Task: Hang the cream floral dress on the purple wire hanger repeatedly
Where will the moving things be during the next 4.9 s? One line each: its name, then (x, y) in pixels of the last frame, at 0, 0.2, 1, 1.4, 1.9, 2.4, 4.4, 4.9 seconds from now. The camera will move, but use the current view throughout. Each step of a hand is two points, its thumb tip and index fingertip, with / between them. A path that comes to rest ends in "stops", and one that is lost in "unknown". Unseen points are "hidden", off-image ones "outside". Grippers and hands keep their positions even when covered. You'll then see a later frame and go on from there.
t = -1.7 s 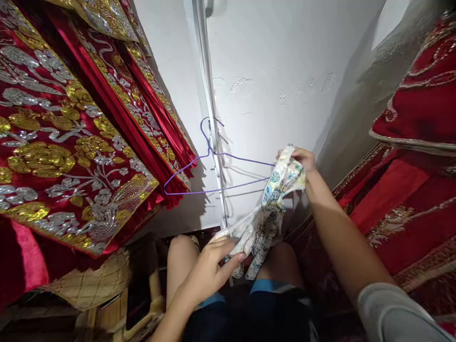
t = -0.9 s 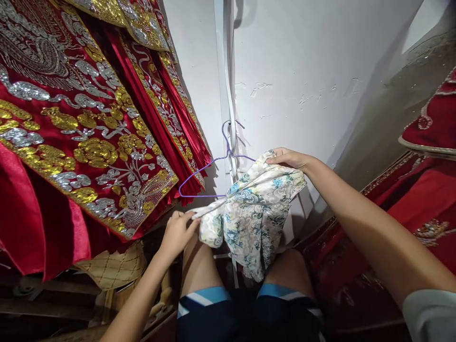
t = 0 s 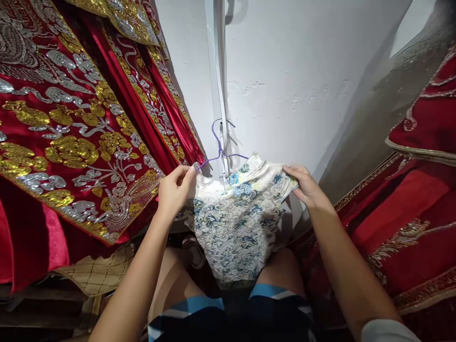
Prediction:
cream floral dress: (237, 217) (244, 201) (211, 248) (225, 218) (222, 221) (219, 220) (230, 206) (236, 234)
purple wire hanger: (223, 163) (211, 155) (227, 195) (222, 171) (227, 171) stops
left hand: (193, 171)/(192, 177) (191, 168)/(184, 181) (225, 193)/(233, 194) (202, 230)/(199, 226) (214, 255)/(211, 257) (209, 260)/(205, 254) (147, 175)/(155, 182) unknown
right hand: (282, 165)/(282, 168) (303, 145)/(274, 159) (293, 196)/(292, 209) (287, 172)/(279, 180) (273, 229)/(269, 230) (233, 241)/(236, 252) (238, 215)/(244, 227) (248, 242)/(253, 252)

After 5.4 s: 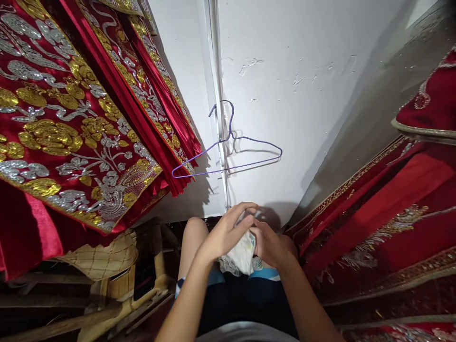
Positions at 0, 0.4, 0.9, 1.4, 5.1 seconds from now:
cream floral dress: (240, 251) (249, 251) (260, 223) (257, 220) (207, 212)
purple wire hanger: (228, 155) (228, 155) (228, 155) (213, 163) (218, 160)
left hand: (255, 219)/(265, 216) (246, 237)/(235, 250) (218, 239)/(205, 249) (241, 227)/(230, 239) (207, 240)/(204, 232)

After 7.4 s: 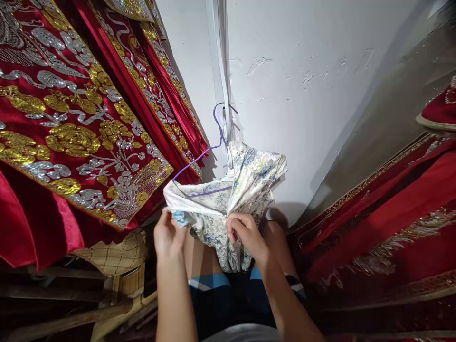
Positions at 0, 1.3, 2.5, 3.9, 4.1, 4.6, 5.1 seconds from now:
cream floral dress: (234, 199) (252, 264) (260, 262) (231, 220) (239, 214) (254, 207) (241, 203)
purple wire hanger: (217, 163) (217, 163) (217, 163) (233, 162) (232, 157) (230, 154) (227, 155)

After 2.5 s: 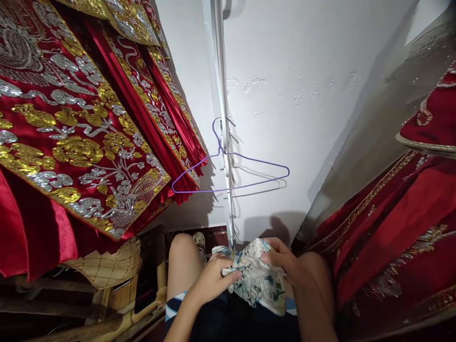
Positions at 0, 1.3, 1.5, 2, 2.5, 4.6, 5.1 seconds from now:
cream floral dress: (256, 274) (227, 229) (236, 224) (250, 217) (237, 212) (224, 221) (222, 237)
purple wire hanger: (227, 169) (230, 171) (230, 167) (228, 164) (225, 164) (229, 157) (222, 171)
left hand: (243, 269)/(228, 279) (192, 170)/(196, 169) (192, 170)/(196, 169) (191, 173)/(195, 176) (195, 171)/(197, 170) (205, 256)/(206, 239) (208, 277)/(208, 267)
right hand: (259, 257)/(260, 258) (260, 198)/(254, 182) (278, 186)/(286, 159) unknown

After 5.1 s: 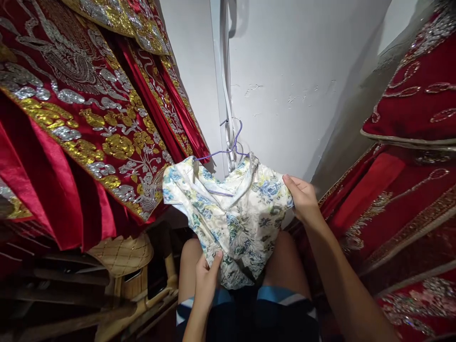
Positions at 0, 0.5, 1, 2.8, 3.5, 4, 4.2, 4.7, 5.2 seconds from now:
cream floral dress: (232, 219) (235, 226) (233, 223) (228, 219) (225, 214) (227, 207) (228, 208) (226, 205) (234, 206)
left hand: (222, 252)/(220, 247) (242, 266)/(232, 252) (242, 268)/(238, 256) unknown
right hand: (284, 178)/(279, 185) (276, 231)/(281, 217) (264, 247)/(266, 234) (245, 227)/(252, 237) (245, 228)/(251, 239) (237, 232)/(243, 243) (237, 223)/(243, 236) (246, 166)/(246, 173) (248, 169)/(246, 178)

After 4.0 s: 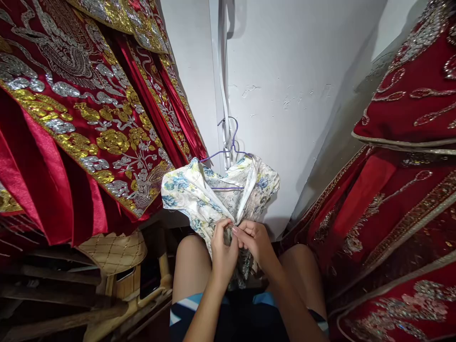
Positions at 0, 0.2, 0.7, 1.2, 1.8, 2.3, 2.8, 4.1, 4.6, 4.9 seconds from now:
cream floral dress: (222, 204) (223, 205) (221, 202) (228, 203) (236, 214) (226, 212) (245, 226) (274, 256) (274, 306) (272, 308)
left hand: (233, 229)/(233, 222) (234, 229)/(236, 232) (239, 238)/(238, 244) (245, 242)/(244, 247) (234, 166)/(235, 171) (150, 167)/(154, 173) (205, 219)/(206, 224) (296, 307)/(307, 292) outside/(259, 315) outside/(225, 335)
right hand: (230, 229)/(237, 240) (231, 220)/(236, 233) (241, 164)/(242, 170) (243, 166)/(241, 175) (235, 173)/(240, 182) (233, 211)/(244, 220) (253, 225)/(259, 236) unknown

